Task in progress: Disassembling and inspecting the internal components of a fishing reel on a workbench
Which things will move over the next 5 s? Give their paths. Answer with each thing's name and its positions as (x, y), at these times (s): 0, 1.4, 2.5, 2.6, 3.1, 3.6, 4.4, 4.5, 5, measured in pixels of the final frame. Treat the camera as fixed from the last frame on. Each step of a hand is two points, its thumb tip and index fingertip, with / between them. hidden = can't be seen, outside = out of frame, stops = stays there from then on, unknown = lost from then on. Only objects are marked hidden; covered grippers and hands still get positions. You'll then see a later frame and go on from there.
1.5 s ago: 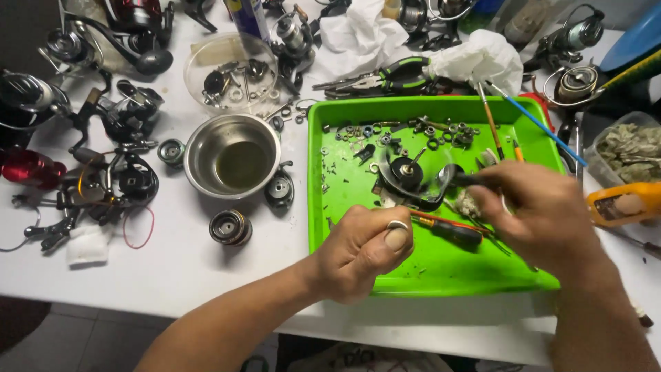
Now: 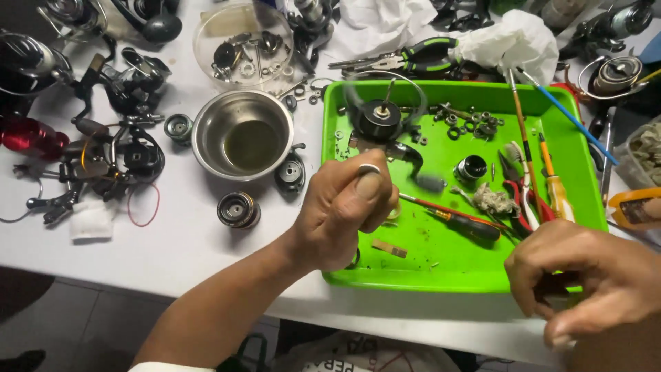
black spinning reel with white foot: (379, 126) (389, 101) (414, 103) (412, 96) (426, 109) (415, 135) (372, 65) (356, 49) (438, 169)
black and silver reel spool: (471, 169) (471, 169) (471, 169) (471, 169) (471, 169) (471, 169) (471, 169) (468, 167) (516, 143)
left hand: (376, 180)/(367, 211) (396, 184)/(369, 202) (381, 122)/(381, 124) (375, 115)/(376, 119) (391, 132)/(389, 133) (381, 147)/(375, 147) (329, 95)/(336, 89) (317, 89)/(326, 80) (414, 194)/(418, 181)
right hand: (549, 340)/(542, 322) (513, 160)/(508, 142) (570, 137)/(566, 143) (553, 140)/(552, 146) (479, 191)/(474, 191) (519, 196)/(535, 175) (462, 194)/(462, 159) (464, 192)/(460, 164) (508, 177)/(524, 139)

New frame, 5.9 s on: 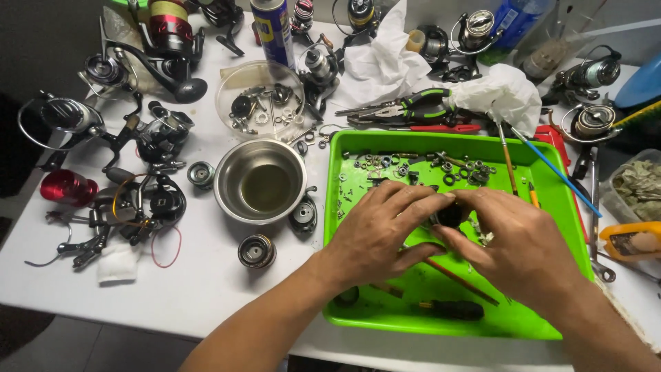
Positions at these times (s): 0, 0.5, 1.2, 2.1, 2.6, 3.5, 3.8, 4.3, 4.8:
black spinning reel with white foot: (433, 212) (428, 211) (454, 195) stops
black and silver reel spool: (446, 215) (333, 146) (370, 179) (425, 239) (435, 252) (463, 234) (486, 218) (478, 224) (473, 226)
stainless steel bowl: (260, 181) (260, 181) (260, 181) (260, 181) (260, 181) (260, 181) (272, 184) (255, 190) (224, 213)
left hand: (444, 249)/(449, 197) (332, 155)/(305, 111) (369, 185)/(371, 150) (432, 250)/(431, 214) (450, 268)/(451, 229) (420, 229)/(409, 169) (315, 192)/(316, 150) (288, 202)/(287, 163) (262, 223)/(258, 182)
right hand: (440, 234)/(452, 197) (420, 231)/(412, 187) (463, 219)/(467, 185) (432, 252)/(441, 216) (442, 251)/(422, 235) (457, 255)/(448, 223) (481, 238)/(479, 214) (476, 244)/(479, 223) (472, 247)/(477, 222)

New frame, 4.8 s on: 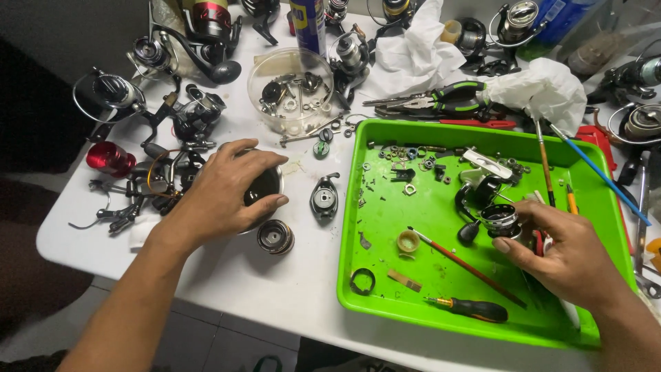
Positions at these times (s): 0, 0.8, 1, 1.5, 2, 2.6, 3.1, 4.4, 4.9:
stainless steel bowl: (248, 191) (226, 205) (246, 189) (280, 178) stops
small black reel part: hidden hidden hidden hidden (175, 216) (197, 215) hidden (186, 218) (186, 218)
left hand: (283, 202)/(282, 161) (222, 210)/(189, 173) (247, 207)/(219, 160) (269, 209)/(260, 158) (181, 223)/(174, 208) (199, 238)/(200, 221) (208, 204)/(200, 183) unknown

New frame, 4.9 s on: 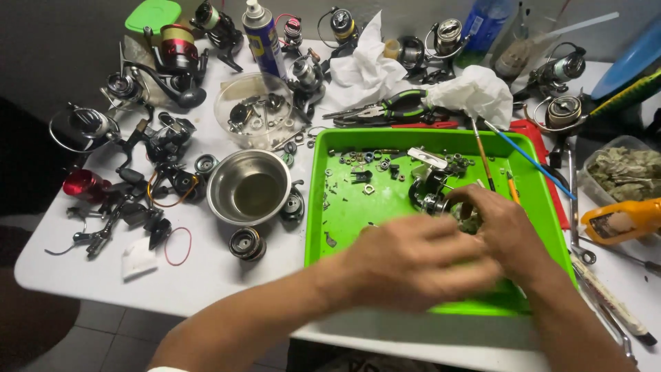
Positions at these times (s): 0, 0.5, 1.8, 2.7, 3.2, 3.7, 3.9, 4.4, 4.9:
black spinning reel with white foot: (430, 182) (430, 182) (430, 182) (430, 182) (424, 175) (352, 158) (340, 169) (321, 168) (369, 121)
black and silver reel spool: (438, 206) (415, 206) (403, 217) (457, 170) (483, 158) (446, 174) (423, 203) (423, 214) (421, 213)
left hand: (484, 279)/(492, 280) (398, 221)/(410, 182) (401, 228)/(403, 201) (402, 162)/(410, 142) (430, 164)/(434, 160) (329, 121)/(345, 137) (322, 129)/(335, 142) (304, 122)/(321, 140) (330, 147)/(336, 147)
right hand: (439, 230)/(446, 202) (426, 225)/(428, 192) (413, 232)/(413, 198) (454, 182)/(468, 159) (483, 168)/(495, 148) (448, 187)/(457, 164) (423, 209)/(426, 187) (424, 224)/(429, 195) (468, 174)/(473, 163)

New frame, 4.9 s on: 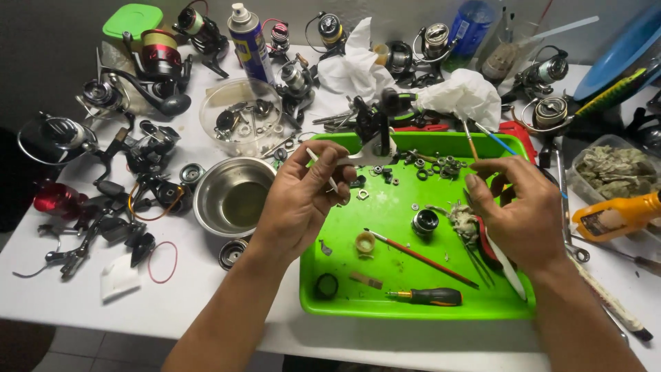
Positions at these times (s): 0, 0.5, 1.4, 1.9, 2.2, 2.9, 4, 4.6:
black spinning reel with white foot: (371, 129) (350, 128) (351, 143) (355, 137) (382, 154) (392, 185) (360, 173) (401, 222)
black and silver reel spool: (424, 221) (424, 221) (424, 221) (424, 221) (424, 221) (424, 221) (456, 169) (459, 203)
left hand: (332, 157)/(337, 156) (341, 179)/(361, 177) (332, 176)/(350, 183) (341, 189)/(358, 201) (369, 219)/(382, 219) (364, 195)/(358, 154) (358, 188)/(363, 155) (413, 245)/(411, 197)
right hand: (470, 180)/(474, 169) (427, 173)/(438, 112) (400, 187)/(412, 177) (389, 218)/(408, 215) (432, 159)/(419, 120) (403, 189)/(397, 169) (467, 191)/(458, 162) (481, 209)/(452, 182)

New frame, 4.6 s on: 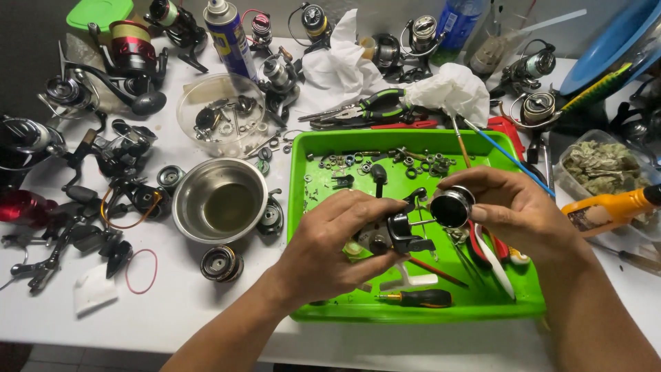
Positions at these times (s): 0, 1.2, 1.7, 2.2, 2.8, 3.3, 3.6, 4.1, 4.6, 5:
black spinning reel with white foot: (393, 229) (341, 176) (367, 199) (376, 216) (393, 250) (365, 198) (358, 186) (334, 171) (361, 200) (400, 233)
black and silver reel spool: (451, 207) (417, 234) (417, 234) (417, 234) (417, 234) (417, 234) (417, 234) (417, 234) (428, 199) (447, 214)
small silver washer: hidden hidden (417, 190) (415, 209) (414, 231) (399, 189) hidden hidden hidden hidden
left hand: (405, 253)/(403, 205) (354, 192)/(344, 152) (376, 218)/(376, 175) (377, 233)/(390, 192) (378, 254)/(400, 235) (367, 215)/(367, 173) (374, 209)/(361, 162) (347, 185)/(341, 146) (371, 216)/(369, 179) (407, 245)/(406, 212)
right hand: (473, 213)/(443, 184) (409, 210)/(409, 204) (423, 189)/(423, 182) (418, 209)/(420, 207) (420, 233)/(414, 230) (398, 185)/(396, 185) (386, 178)/(385, 166) (418, 205)/(413, 174) (432, 219)/(425, 187) (466, 220)/(430, 191)

